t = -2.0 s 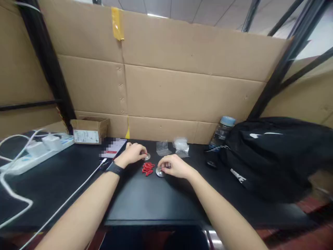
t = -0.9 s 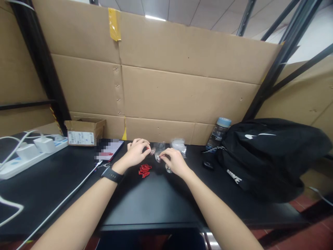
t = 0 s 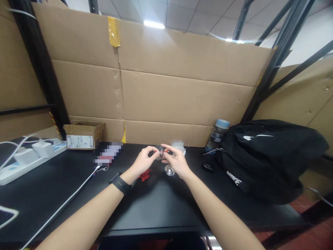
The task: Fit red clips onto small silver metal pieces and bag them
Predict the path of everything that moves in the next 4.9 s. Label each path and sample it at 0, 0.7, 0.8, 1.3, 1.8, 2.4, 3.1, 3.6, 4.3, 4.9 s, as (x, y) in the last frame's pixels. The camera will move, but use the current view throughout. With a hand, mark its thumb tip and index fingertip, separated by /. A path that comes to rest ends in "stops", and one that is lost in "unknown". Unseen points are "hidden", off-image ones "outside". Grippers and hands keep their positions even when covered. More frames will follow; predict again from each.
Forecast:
round silver metal disc: (160, 153) (165, 153) (168, 150) (175, 154) (164, 152) (158, 147) (154, 154) (152, 152) hidden hidden
round silver metal disc: (162, 153) (167, 153) (170, 151) (176, 154) (165, 152) (159, 147) (155, 154) (153, 152) hidden hidden
small clear plastic bag: (159, 152) (159, 152) (160, 152) (158, 155) (150, 152) (148, 150) (146, 150) (147, 150) (149, 151) (151, 151)
left hand: (160, 152)/(159, 155) (159, 154)/(158, 160) (159, 159)/(157, 162) (156, 166)/(159, 164) (151, 157)/(153, 160) (151, 162)/(154, 160) (151, 164)/(154, 161) (152, 164)/(155, 162) (152, 164)/(152, 164) (148, 153)/(150, 155)
right hand: (163, 153)/(161, 146) (164, 160)/(163, 149) (168, 158)/(167, 148) (169, 161)/(171, 151) (162, 160)/(160, 151) (157, 157)/(155, 145) (154, 161)/(154, 153) (153, 157)/(151, 149) (152, 152)/(152, 146) (155, 144)/(155, 141)

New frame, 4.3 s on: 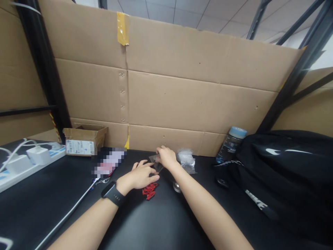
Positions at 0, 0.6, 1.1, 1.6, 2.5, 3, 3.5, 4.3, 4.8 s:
left hand: (159, 177)/(159, 176) (154, 163)/(156, 165) (153, 159)/(153, 160) (152, 159)/(150, 157) (149, 158)/(149, 148) (153, 164)/(159, 159) (154, 165)/(159, 159) (158, 165)/(161, 160) (159, 163)/(159, 161)
right hand: (158, 161)/(158, 154) (162, 152)/(162, 149) (165, 161)/(163, 161) (164, 158)/(164, 160) (163, 159)/(160, 149) (164, 158)/(160, 157) (167, 160)/(160, 152) (170, 162)/(164, 160) (170, 161)/(165, 160)

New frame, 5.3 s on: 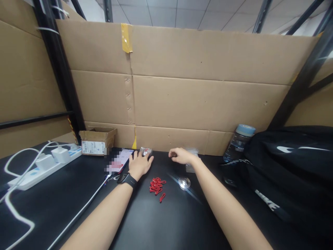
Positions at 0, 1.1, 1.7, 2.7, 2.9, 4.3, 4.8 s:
small clear plastic bag: hidden (192, 167) (174, 163) (176, 164) (176, 164) (172, 160) (172, 160)
left hand: (153, 157)/(150, 154) (156, 158)/(156, 158) (165, 178)/(163, 179) (165, 174)/(164, 176) (163, 165)/(163, 167) (166, 166)/(167, 167) (167, 164)/(167, 166)
right hand: (174, 160)/(170, 158) (196, 176)/(191, 168) (176, 168)/(175, 170) (182, 165)/(183, 168) (185, 162)/(182, 164) (186, 191)/(182, 180) (184, 190)/(182, 180)

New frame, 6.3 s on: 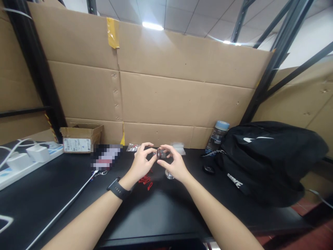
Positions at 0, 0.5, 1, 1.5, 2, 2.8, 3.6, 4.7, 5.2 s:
round silver metal disc: (161, 153) (162, 154) (161, 155) (161, 155) (159, 162) (182, 169) hidden hidden hidden
round silver metal disc: (170, 174) (170, 174) (170, 174) (170, 174) (170, 174) (170, 174) (170, 172) (168, 164) (165, 153)
small red clip: (157, 156) (159, 154) (159, 156) (160, 155) (162, 160) hidden hidden hidden hidden
small red clip: (150, 186) (150, 186) (150, 186) (150, 186) (150, 186) (150, 186) (155, 186) (157, 160) (157, 153)
left hand: (157, 154)/(158, 154) (157, 154)/(157, 155) (157, 156)/(159, 157) (156, 154)/(158, 155) (162, 167)/(164, 158) (154, 175)/(150, 175) (151, 184)/(151, 187) (159, 162)/(160, 161) (158, 153)/(158, 154)
right hand: (159, 161)/(162, 148) (160, 158)/(162, 154) (160, 159)/(161, 157) (162, 157)/(162, 159) (167, 157)/(166, 158) (177, 168)/(175, 161) (172, 180)/(169, 170) (170, 172)/(169, 161) (164, 162)/(165, 150)

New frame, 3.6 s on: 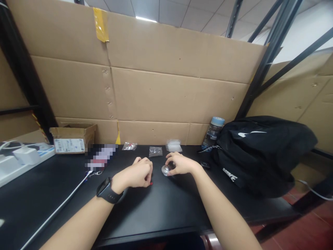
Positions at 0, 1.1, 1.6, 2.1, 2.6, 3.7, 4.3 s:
round silver metal disc: (166, 169) (163, 161) (159, 150) (158, 151) stops
small red clip: (151, 183) (153, 158) (153, 151) (153, 151) (152, 151) (153, 151) (155, 153)
left hand: (148, 182)/(148, 185) (154, 160)/(156, 158) (153, 151)/(154, 151) (155, 152)/(156, 152) (154, 151)/(155, 151) (152, 151)/(153, 151) (151, 150)/(151, 147)
right hand: (168, 177)/(166, 167) (166, 169)/(165, 158) (159, 160)/(161, 147) (157, 162)/(159, 147) (156, 162)/(157, 146) (155, 157)/(155, 151) (159, 153)/(158, 154)

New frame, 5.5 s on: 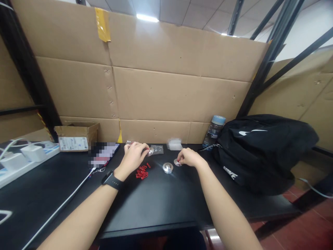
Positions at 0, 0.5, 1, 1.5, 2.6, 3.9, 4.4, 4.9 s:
small clear plastic bag: (158, 149) (158, 149) hidden hidden (156, 152) (156, 153) (155, 156) (156, 157)
round silver metal disc: (177, 162) (166, 147) (158, 150) (159, 152) (168, 156) (160, 153) hidden hidden
round silver metal disc: (149, 151) (156, 155) (156, 150) (157, 152) (167, 156) (159, 153) hidden hidden
left hand: (148, 150)/(149, 151) (154, 154)/(155, 155) (157, 150)/(156, 150) (156, 151)/(156, 151) (159, 163)/(161, 161) (156, 166)/(157, 168) (155, 166)/(157, 167) (148, 159)/(151, 154)
right hand: (181, 164)/(179, 162) (170, 146)/(169, 147) (161, 149)/(161, 150) (158, 155)/(157, 147) (166, 161)/(164, 149) (158, 159)/(160, 150) (160, 153)/(160, 148) (163, 158)/(160, 152)

